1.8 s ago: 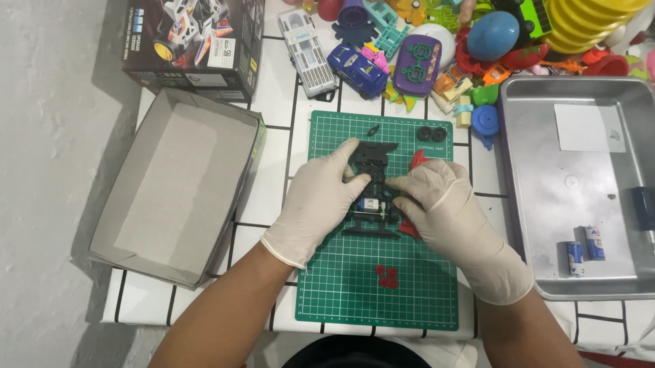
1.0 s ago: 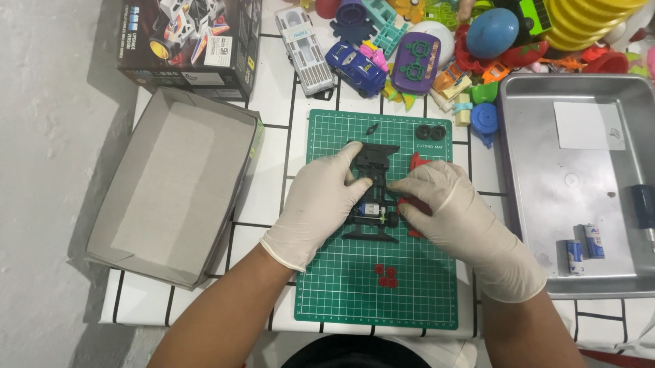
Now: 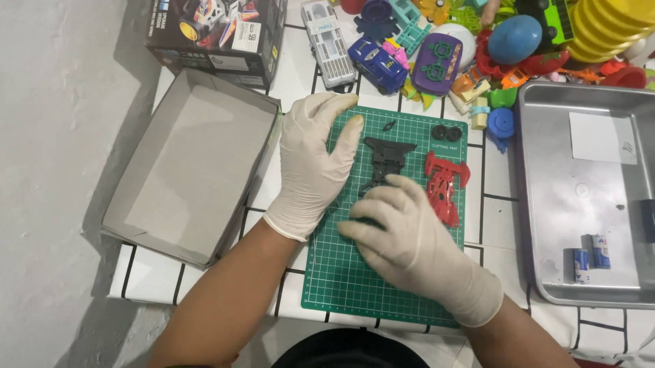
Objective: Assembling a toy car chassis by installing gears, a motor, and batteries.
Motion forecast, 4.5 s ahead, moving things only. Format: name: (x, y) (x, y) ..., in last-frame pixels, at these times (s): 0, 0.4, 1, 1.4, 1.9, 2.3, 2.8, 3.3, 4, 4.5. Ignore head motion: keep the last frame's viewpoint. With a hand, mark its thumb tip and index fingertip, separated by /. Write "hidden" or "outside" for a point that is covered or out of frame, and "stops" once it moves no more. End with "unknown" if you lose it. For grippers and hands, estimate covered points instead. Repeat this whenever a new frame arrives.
black wheel with metal axle: (439, 132) (439, 132) (439, 132) (439, 132) (439, 132) (422, 141) (391, 156) hidden hidden hidden
left hand: (358, 117)/(356, 99) (353, 116)/(353, 105) (360, 116)/(359, 110) (376, 128)/(375, 114) (437, 145)/(433, 127) (435, 137)/(436, 124) (396, 159)/(416, 139) (397, 169)/(422, 142) (397, 170)/(422, 139) (409, 166)/(426, 132)
right hand: (360, 234)/(343, 226) (343, 248)/(318, 243) (342, 248)/(334, 252) (359, 235)/(349, 231) (495, 137)/(495, 120) (498, 141)/(491, 129) (432, 169)/(428, 159) (420, 175)/(419, 168) (416, 173)/(414, 168) (417, 171)/(414, 170)

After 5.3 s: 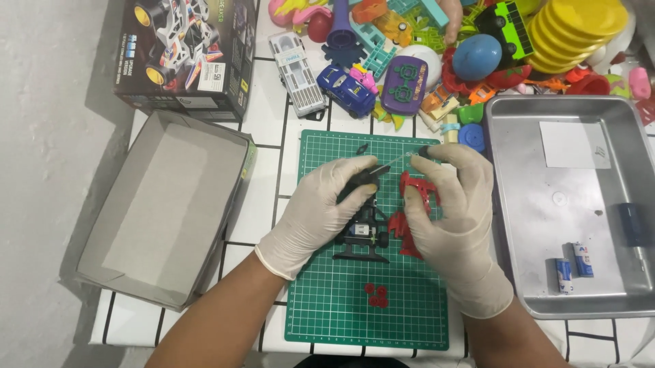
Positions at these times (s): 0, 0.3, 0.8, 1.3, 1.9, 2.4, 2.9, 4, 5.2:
black toy car chassis: (363, 218) (363, 218) (363, 218) (364, 212) (365, 206) (366, 205) (364, 203) (368, 208) (371, 207)
black wheel with metal axle: (360, 180) (365, 178) (399, 181) (436, 166) (428, 170) (426, 170) (423, 169) (397, 178) (394, 182)
left hand: (376, 188)/(378, 156) (377, 188)/(373, 160) (375, 194)/(383, 149) (360, 212)/(369, 149) (360, 202)/(372, 138) (361, 201)/(373, 137) (359, 196)/(374, 135) (364, 204)/(382, 139) (370, 208)/(398, 151)
right hand: (410, 184)/(412, 161) (383, 200)/(385, 172) (403, 185)/(411, 167) (421, 171)/(431, 146) (419, 171)/(424, 152) (421, 170)/(421, 151) (421, 166)/(417, 151) (389, 184)/(394, 167) (380, 192)/(393, 182)

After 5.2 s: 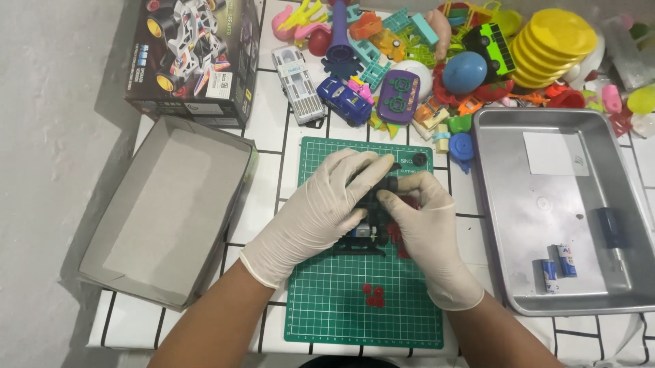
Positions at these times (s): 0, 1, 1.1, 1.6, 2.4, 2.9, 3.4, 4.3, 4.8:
black toy car chassis: (368, 210) (473, 155) (468, 158) (399, 194) (380, 201) (380, 201) (381, 199) (379, 203) (376, 202)
black wheel with metal axle: (390, 185) (519, 154) (513, 154) (438, 171) (418, 181) (417, 181) (414, 179) (408, 180) (406, 180)
black toy wheel: (419, 158) hidden hidden (353, 164) (356, 169) (357, 171) (354, 176) stops
left hand: (368, 209)/(395, 154) (411, 149)/(414, 142) (411, 148)/(420, 139) (370, 175)/(367, 145) (359, 179)/(365, 155) (361, 183)/(364, 157) (360, 188)/(360, 160) (367, 190)/(364, 169) (374, 191)/(366, 168)
right hand: (377, 194)/(390, 186) (505, 147)/(514, 158) (496, 148)/(507, 158) (419, 176)/(437, 176) (403, 194)/(418, 190) (403, 193)/(417, 190) (403, 193)/(417, 190) (396, 193)/(408, 188) (391, 193)/(405, 188)

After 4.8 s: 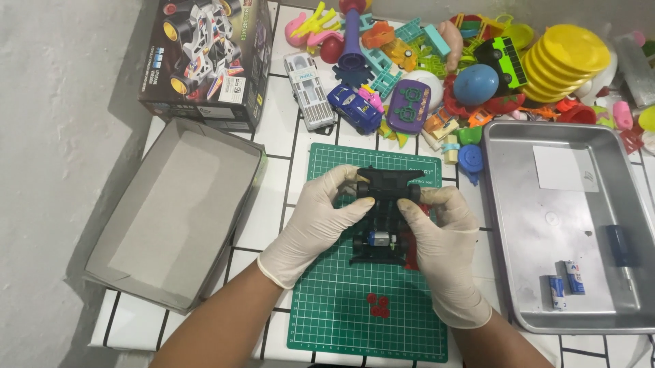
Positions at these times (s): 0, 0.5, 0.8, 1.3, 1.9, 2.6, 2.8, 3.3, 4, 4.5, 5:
left hand: (383, 203)/(376, 179) (382, 205)/(376, 181) (380, 207)/(375, 183) (379, 206)/(373, 180) (379, 203)/(376, 176) (379, 205)/(377, 177) (379, 206)/(377, 178) (390, 209)/(387, 190) (393, 207)/(388, 195) stops
right hand: (399, 205)/(413, 200) (401, 204)/(416, 201) (401, 204)/(415, 201) (397, 205)/(412, 201) (398, 203)/(412, 200) (396, 202)/(409, 199) (396, 203)/(409, 200) (402, 195)/(425, 180) (399, 198)/(457, 162) (398, 199)/(458, 162) (402, 198)/(440, 174)

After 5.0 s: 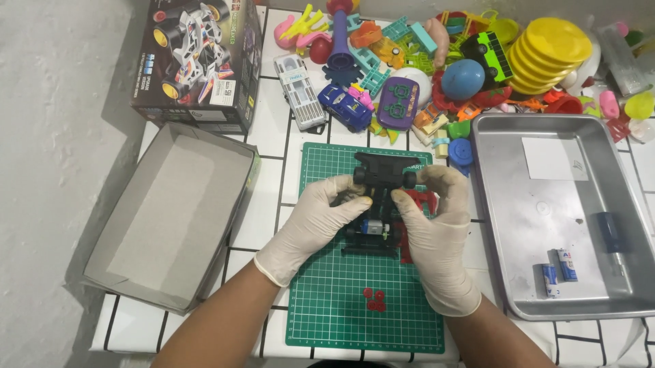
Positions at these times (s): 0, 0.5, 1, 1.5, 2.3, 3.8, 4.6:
black toy wheel: (359, 176) (357, 178) (355, 179) (354, 178) (354, 176) (363, 192) (363, 192)
left hand: (385, 201)/(379, 188) (383, 197)/(380, 191) (377, 192)/(368, 200) (379, 192)/(367, 203) (374, 196)/(360, 199) (360, 185)/(374, 176) (362, 186)/(374, 181)
right hand: (392, 192)/(428, 167) (392, 194)/(410, 181) (390, 193)/(404, 183) (390, 194)/(402, 188) (390, 192)/(402, 185) (399, 193)/(413, 186) (397, 196)/(410, 192)

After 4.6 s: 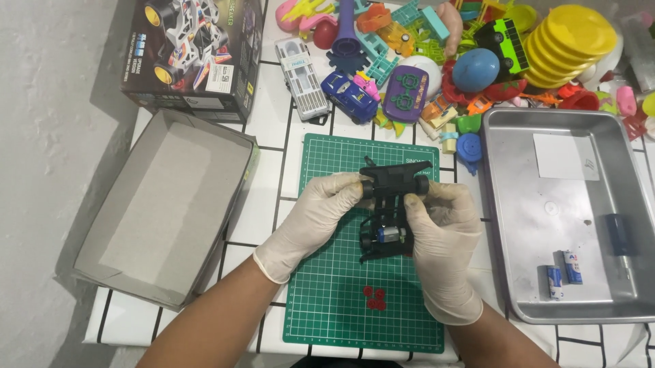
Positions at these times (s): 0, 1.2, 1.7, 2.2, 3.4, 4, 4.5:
black toy car chassis: (390, 210) (390, 210) (392, 209) (391, 204) (391, 205) (377, 217) (374, 202)
black wheel with metal axle: (422, 185) (420, 185) (424, 184) (426, 181) (425, 182) (414, 180) (407, 178)
black toy wheel: (367, 189) (366, 188) (369, 185) (371, 176) (370, 175) (376, 182) (363, 164)
left hand: (367, 183)/(380, 178) (369, 183)/(381, 179) (370, 180)/(384, 175) (394, 210)/(396, 190) (397, 209)/(395, 193) (391, 219)/(387, 213) (384, 196)/(382, 190)
right hand: (404, 194)/(417, 192) (403, 194)/(414, 192) (407, 191)/(421, 188) (408, 189)/(468, 162) (406, 192)/(456, 162) (393, 201)/(402, 169) (458, 184)/(457, 177)

